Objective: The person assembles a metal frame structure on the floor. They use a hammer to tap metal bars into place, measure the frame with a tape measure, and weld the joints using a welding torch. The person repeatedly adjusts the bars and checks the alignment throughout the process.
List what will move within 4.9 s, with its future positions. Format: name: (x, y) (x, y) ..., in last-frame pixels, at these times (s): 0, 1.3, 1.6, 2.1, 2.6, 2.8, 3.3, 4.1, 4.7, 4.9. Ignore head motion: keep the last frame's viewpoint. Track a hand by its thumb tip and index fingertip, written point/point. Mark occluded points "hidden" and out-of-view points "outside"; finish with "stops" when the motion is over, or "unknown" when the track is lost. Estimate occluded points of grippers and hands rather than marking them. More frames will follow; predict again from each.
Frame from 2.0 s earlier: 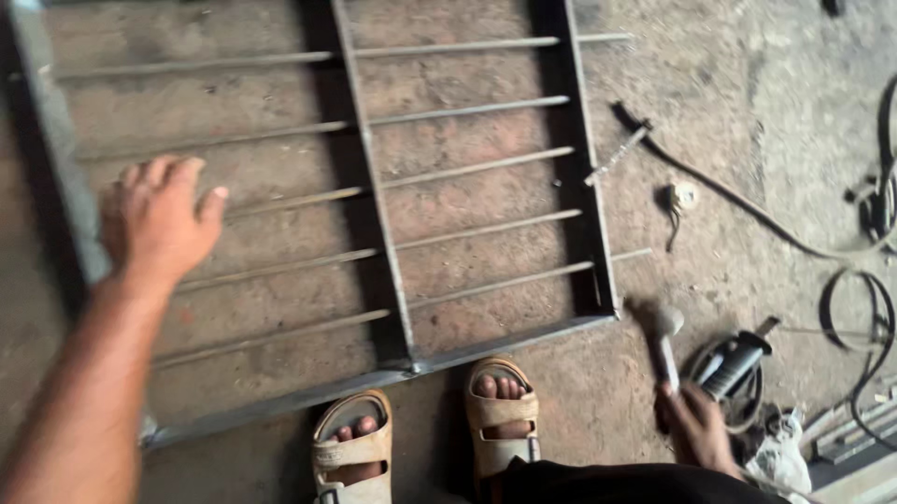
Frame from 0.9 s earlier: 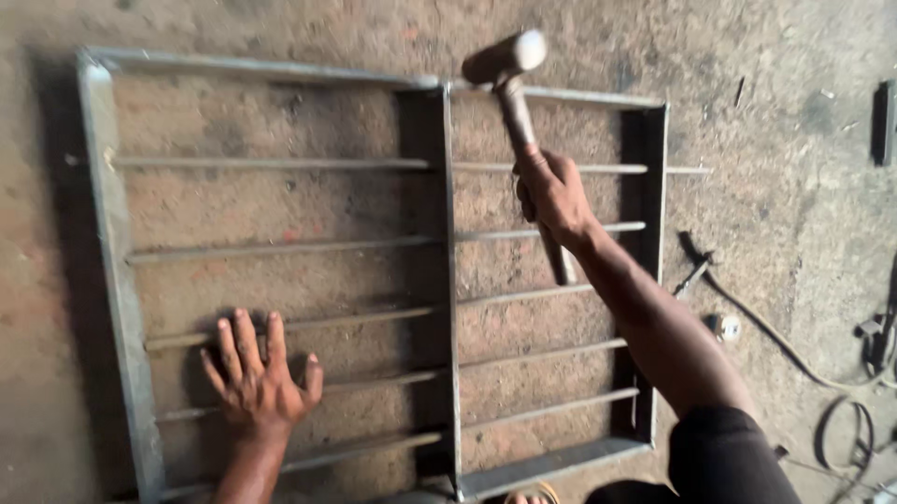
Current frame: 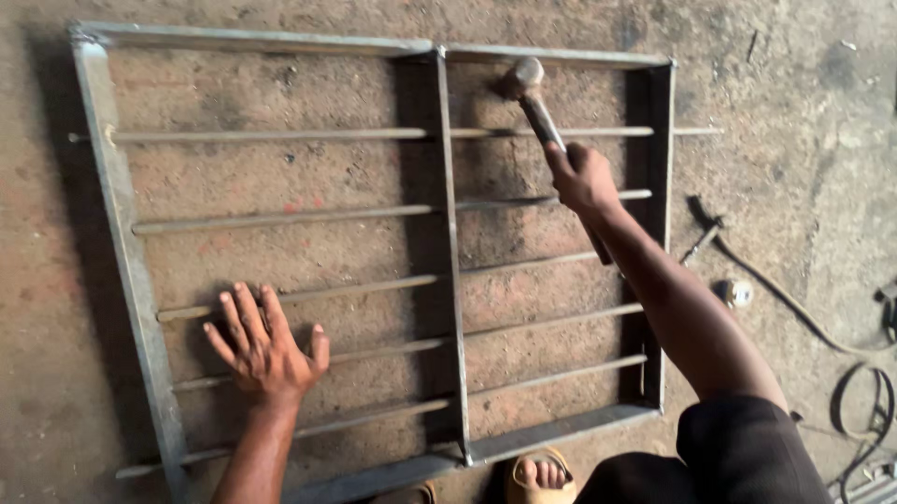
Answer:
small sledge hammer with metal handle: (549, 137) (637, 464) (638, 479) stops
long round metal rod: (437, 405) (437, 405) (437, 405) (439, 404) (441, 401) (445, 400) (451, 398) (406, 394) (394, 398) (399, 402)
left hand: (315, 322)/(264, 284) (298, 331)/(279, 315) (334, 412)/(312, 400) (329, 443)/(305, 433) (332, 449)/(314, 436) (331, 452)/(313, 436) (332, 453)/(311, 437) (316, 464)/(279, 448) (311, 461)/(270, 451) (315, 464)/(273, 454)
right hand: (551, 143)/(556, 171) (646, 482)/(664, 487) (647, 406)/(659, 405) (563, 382)/(578, 344) (570, 381)/(587, 342) (569, 380)/(586, 342) (569, 381)/(588, 343) (638, 402)/(667, 375) (637, 411)/(671, 381) (638, 412)/(671, 383)

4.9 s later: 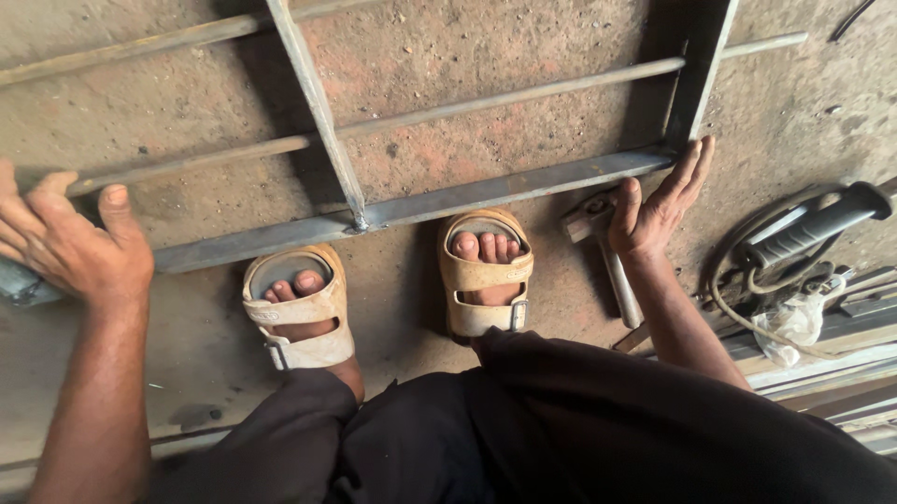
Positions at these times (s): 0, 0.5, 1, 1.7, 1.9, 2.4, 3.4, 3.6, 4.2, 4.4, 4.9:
white and blue tape measure: outside outside outside outside outside outside outside outside (853, 13) (610, 164) (659, 174)
long round metal rod: (292, 144) (293, 138) (289, 133) (281, 136) (278, 141) (281, 132) (332, 91) stops
left hand: (118, 201)/(70, 184) (108, 199)/(64, 184) (133, 204)/(86, 186) (132, 161)/(72, 148) (137, 165)/(72, 150) (138, 167)/(100, 161) (107, 88)/(44, 44) unknown
right hand: (631, 183)/(701, 145) (545, 166)/(600, 98) (494, 155)/(527, 86) (528, 101)/(549, 98) (508, 112)/(530, 106) (512, 112)/(535, 105) (660, 257)/(717, 245) (814, 98)/(878, 79) (815, 9)/outside (618, 186)/(653, 131) (672, 179)/(641, 156)

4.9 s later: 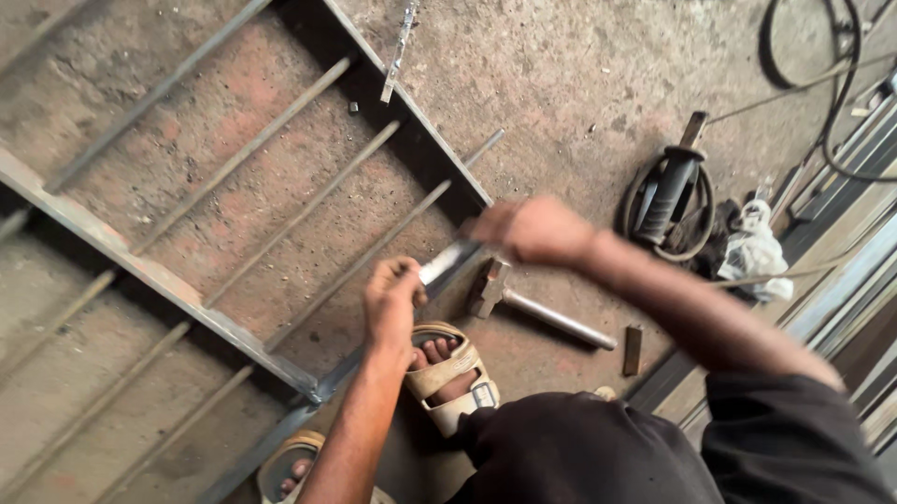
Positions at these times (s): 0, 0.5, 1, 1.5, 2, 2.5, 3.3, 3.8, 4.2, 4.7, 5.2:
white and blue tape measure: (491, 232) (600, 49) (576, 57) stops
long round metal rod: (238, 378) (255, 359) (254, 365) (252, 364) (248, 363) (252, 362) (252, 363) (253, 363) (245, 371) (258, 357) (257, 359)
left hand: (412, 267)/(415, 264) (367, 254)/(356, 245) (364, 259)/(358, 254) (366, 258)/(357, 258) (364, 259)/(351, 255) (360, 259)/(355, 258) (363, 257)/(353, 260) (364, 259)/(353, 263) (353, 264)/(348, 266) (364, 252)/(356, 257) (361, 251)/(355, 257)
right hand: (499, 231)/(468, 230) (603, 51)/(590, 60) (584, 53)/(570, 64) (587, 57)/(564, 66) (584, 56)/(565, 63) (589, 59)/(568, 68) (591, 58)/(564, 66) (593, 60)/(564, 65) (591, 59)/(563, 63) (597, 55)/(569, 59) (605, 53)/(572, 60)

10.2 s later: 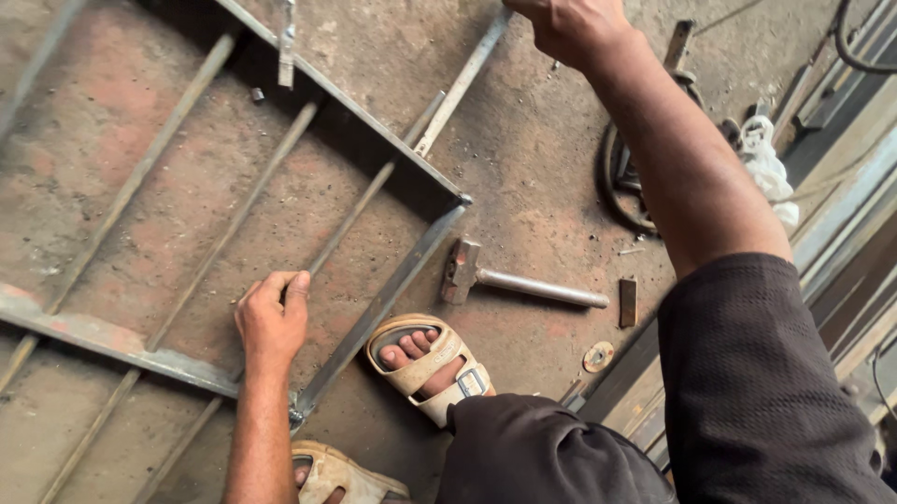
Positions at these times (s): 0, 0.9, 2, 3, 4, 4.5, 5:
small sledge hammer with metal handle: (520, 284) (520, 284) (520, 284) (520, 284) (520, 284) (520, 284) (489, 220)
long round metal rod: (209, 410) (132, 383) stops
left hand: (305, 275)/(298, 277) outside outside outside outside unknown

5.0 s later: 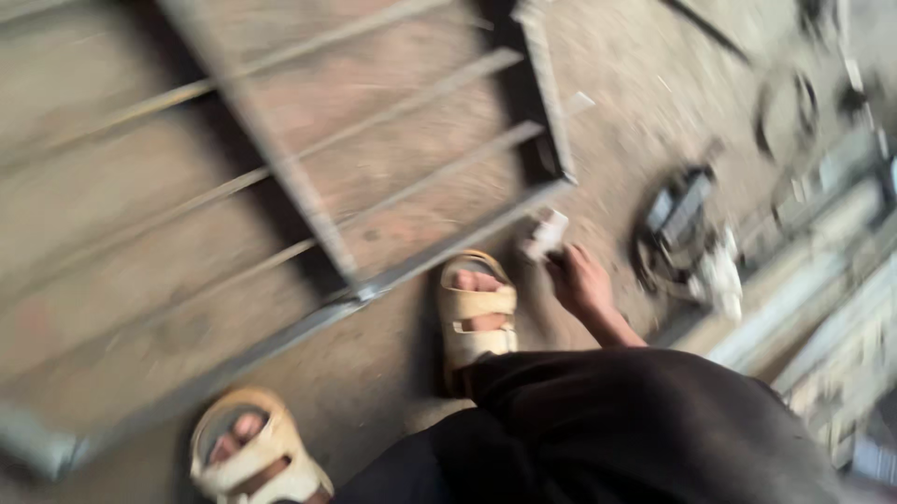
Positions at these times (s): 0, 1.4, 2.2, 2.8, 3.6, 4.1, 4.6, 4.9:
small sledge hammer with metal handle: (561, 263) outside outside outside (494, 332) stops
black welding electrode holder: (681, 207) (681, 207) (681, 207) (681, 207) (681, 207) (626, 206) (565, 314) (568, 328)
long round metal rod: (294, 252) (167, 329) (141, 350) (204, 277) (204, 277) (204, 277) (215, 277) (230, 276)
left hand: (119, 449)/(100, 467) (52, 376)/outside (57, 368)/outside outside unknown
right hand: (549, 265)/(561, 256) outside outside outside/(1, 152) (518, 304)/(535, 291) (605, 210)/(628, 218) (549, 348)/(560, 326) (549, 359)/(567, 332)

